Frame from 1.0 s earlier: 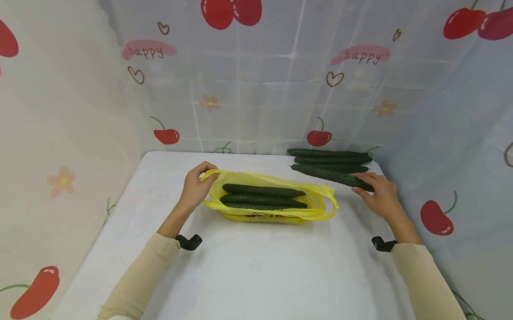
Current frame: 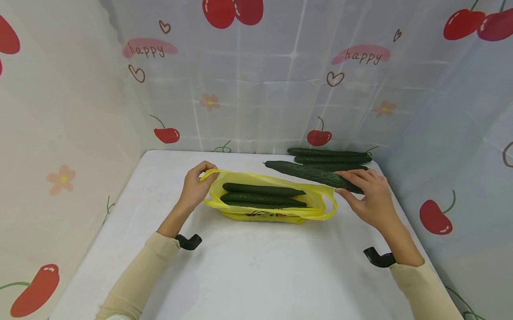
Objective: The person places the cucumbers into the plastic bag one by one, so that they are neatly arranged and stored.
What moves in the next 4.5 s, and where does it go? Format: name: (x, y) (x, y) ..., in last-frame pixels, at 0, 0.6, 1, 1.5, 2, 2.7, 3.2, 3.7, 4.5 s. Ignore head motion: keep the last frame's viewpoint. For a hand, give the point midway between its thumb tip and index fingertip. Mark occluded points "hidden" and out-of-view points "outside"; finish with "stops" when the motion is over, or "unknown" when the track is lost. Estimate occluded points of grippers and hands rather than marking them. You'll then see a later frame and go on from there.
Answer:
green cucumber: (315, 175) (285, 187) (273, 192) (267, 192) stops
right hand: (340, 183) (308, 192) (290, 197) (274, 196) (277, 190) (277, 188) (284, 192) (291, 196) (318, 172)

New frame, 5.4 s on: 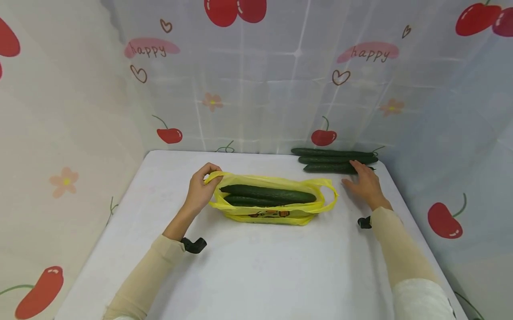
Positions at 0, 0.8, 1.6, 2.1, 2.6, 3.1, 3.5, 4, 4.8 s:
green cucumber: (338, 168) (340, 177) (341, 178) (345, 175) (344, 171) (321, 180) (297, 190) (267, 198) (264, 201)
right hand: (349, 171) (349, 176) (350, 177) (355, 176) (354, 176) (332, 182) (307, 190) (274, 197) (273, 202)

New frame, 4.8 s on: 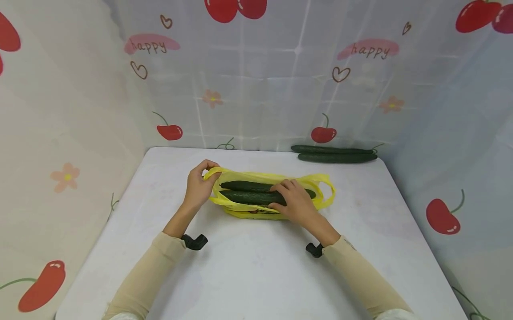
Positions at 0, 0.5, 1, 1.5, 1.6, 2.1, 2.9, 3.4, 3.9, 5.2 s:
green cucumber: (337, 157) (337, 157) (337, 157) (337, 157) (337, 157) (337, 157) (337, 158) (341, 165) (343, 167) (335, 166)
right hand: (272, 199) (299, 201) (294, 198) (309, 194) (313, 189) (328, 167) (343, 161) (342, 165) (346, 167) (337, 168)

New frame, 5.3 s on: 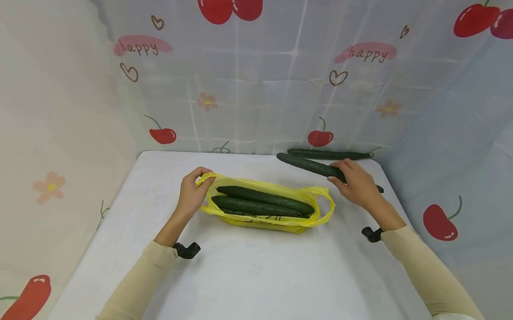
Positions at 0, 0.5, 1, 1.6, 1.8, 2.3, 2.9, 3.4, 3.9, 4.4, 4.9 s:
green cucumber: (330, 172) (313, 180) (289, 194) (266, 199) (265, 198) (265, 195) stops
right hand: (333, 173) (319, 184) (293, 197) (266, 200) (266, 200) (273, 194) (294, 192) (294, 195) (304, 181) (330, 163) (342, 163)

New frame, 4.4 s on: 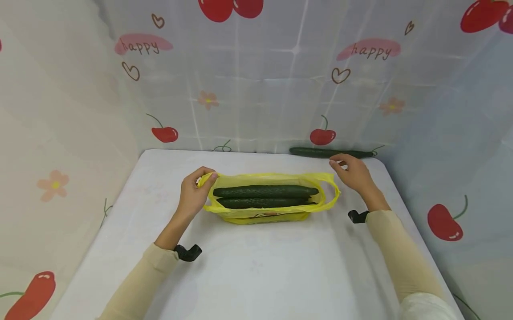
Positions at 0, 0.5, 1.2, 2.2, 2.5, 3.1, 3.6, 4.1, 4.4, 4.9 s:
green cucumber with stem: (333, 154) (332, 153) (333, 160) (340, 167) (345, 165) (335, 164) (306, 178) (281, 194) (269, 199) (269, 199)
right hand: (333, 161) (345, 162) (344, 163) (347, 169) (353, 168) (344, 169) (315, 181) (284, 194) (273, 200) (285, 200)

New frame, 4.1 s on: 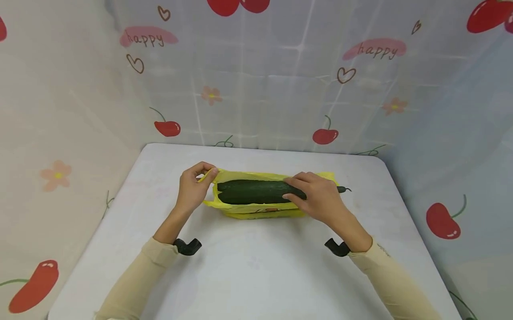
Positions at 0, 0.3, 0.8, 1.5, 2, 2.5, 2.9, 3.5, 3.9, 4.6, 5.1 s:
green cucumber with stem: (283, 190) (271, 195) (271, 195) (272, 198) (270, 201) (271, 201) (272, 204) (272, 217) (272, 217) (272, 201) (273, 199)
right hand: (287, 190) (275, 196) (286, 197) (311, 203) (315, 205) (313, 206) (314, 203) (317, 210) (309, 217) (326, 210) (323, 195)

